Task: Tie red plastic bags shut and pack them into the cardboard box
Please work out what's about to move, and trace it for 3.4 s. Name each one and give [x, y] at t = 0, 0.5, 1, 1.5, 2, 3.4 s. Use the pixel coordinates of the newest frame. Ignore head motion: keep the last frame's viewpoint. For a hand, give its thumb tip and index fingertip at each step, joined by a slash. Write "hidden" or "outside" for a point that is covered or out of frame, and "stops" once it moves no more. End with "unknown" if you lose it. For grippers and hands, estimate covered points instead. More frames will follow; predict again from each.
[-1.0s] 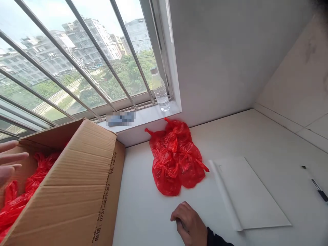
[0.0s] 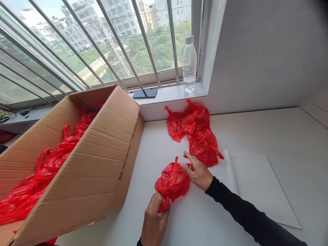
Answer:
small red plastic bag: [173, 182] [172, 190] [168, 195] [171, 190] [153, 131] [153, 130]
red plastic bag: [204, 147] [204, 147] [204, 147] [204, 147] [204, 147] [188, 170]
left hand: [169, 203]/[168, 207] [156, 206]/[159, 191] [143, 214]/[152, 199] [161, 191]/[163, 184] [151, 136]/[146, 130] [182, 177]/[182, 171]
right hand: [181, 163]/[182, 152] [179, 166]/[178, 160] [181, 164]/[180, 163] [189, 165]/[187, 159] [199, 167]/[195, 163] [200, 170]/[198, 167]

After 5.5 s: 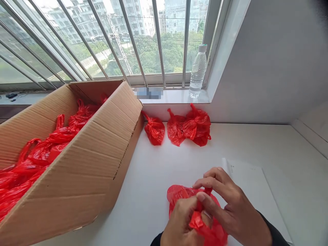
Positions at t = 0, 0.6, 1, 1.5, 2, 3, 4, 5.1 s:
small red plastic bag: [155, 131] [155, 131] [155, 131] [155, 131] [155, 131] [155, 131] [156, 123] [159, 128]
red plastic bag: [195, 213] [194, 214] [194, 206] [197, 216] [189, 205] [186, 198] [150, 156] [150, 156]
red plastic bag: [195, 126] [195, 126] [195, 126] [195, 126] [195, 126] [195, 126] [193, 128] [188, 175]
left hand: [204, 208]/[207, 210] [193, 188]/[203, 201] [192, 201]/[189, 199] [182, 200]/[189, 185] [165, 219]/[166, 198] [173, 196]/[178, 187] [161, 128]/[156, 122] [181, 182]/[183, 174]
right hand: [204, 194]/[196, 190] [200, 197]/[192, 193] [199, 210]/[188, 188] [190, 194]/[185, 197] [209, 184]/[205, 180] [196, 189]/[192, 172] [193, 130]/[201, 120] [192, 173]/[191, 171]

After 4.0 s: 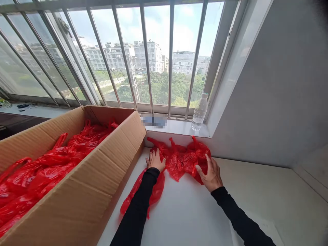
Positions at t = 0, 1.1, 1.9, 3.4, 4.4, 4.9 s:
small red plastic bag: [159, 152] [162, 159] stops
red plastic bag: [198, 163] [194, 230] outside outside outside outside
left hand: [164, 158]/[159, 150] [184, 238]/[187, 226] outside outside outside outside
right hand: [198, 165]/[206, 155] [199, 227]/[197, 222] [222, 239]/outside outside outside outside

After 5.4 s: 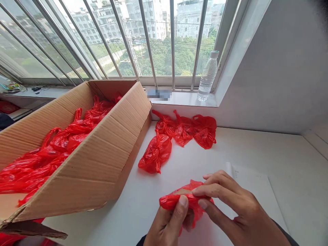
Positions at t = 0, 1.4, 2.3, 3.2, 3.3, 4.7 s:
red plastic bag: [156, 153] [156, 153] [156, 153] [150, 162] [151, 160] [147, 162]
red plastic bag: [189, 200] [184, 212] [196, 188] [179, 162] stops
left hand: [180, 194]/[192, 192] [191, 226]/[190, 199] [181, 181]/[185, 183] [171, 159]/[163, 145] [164, 158]/[159, 147] [156, 160]/[154, 149]
right hand: [204, 208]/[193, 194] [197, 222]/[189, 200] [215, 175]/[215, 162] unknown

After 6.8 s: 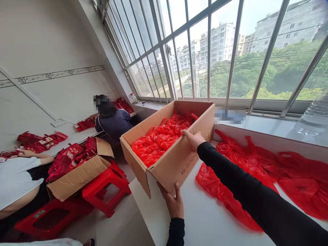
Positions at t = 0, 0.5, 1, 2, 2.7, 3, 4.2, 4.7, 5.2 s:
red plastic bag: [210, 178] [210, 178] [210, 178] [218, 174] [216, 175] [216, 175] [216, 175] [216, 175] [219, 171]
red plastic bag: [243, 200] [243, 200] [243, 200] [262, 212] [264, 219] [262, 218] [262, 219] [263, 215] [260, 213]
left hand: [175, 182]/[159, 179] [174, 177]/[159, 174] [171, 181]/[157, 177] [206, 183]/[204, 174] [172, 184]/[156, 179] [160, 185]/[151, 174] unknown
right hand: [184, 130]/[188, 129] [180, 130]/[185, 130] [190, 133]/[192, 131] [247, 205]/[241, 193] [248, 211]/[243, 197] [248, 212]/[243, 198] [247, 213]/[242, 198] [247, 211]/[242, 197] [244, 204]/[239, 190]

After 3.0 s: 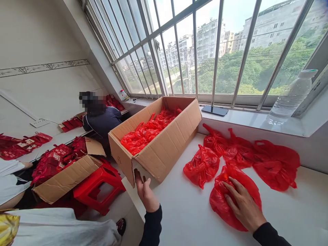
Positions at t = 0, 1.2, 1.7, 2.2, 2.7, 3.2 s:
red plastic bag: [202, 166] [202, 166] [202, 166] [204, 162] [201, 157] [195, 157]
red plastic bag: [234, 195] [234, 196] [235, 194] [232, 192] [229, 177] [226, 173]
right hand: [227, 194]/[223, 183] [226, 195]/[223, 183] [226, 193]/[222, 182] [223, 188]/[220, 177] [224, 175]/[222, 165] [230, 146]/[234, 142]

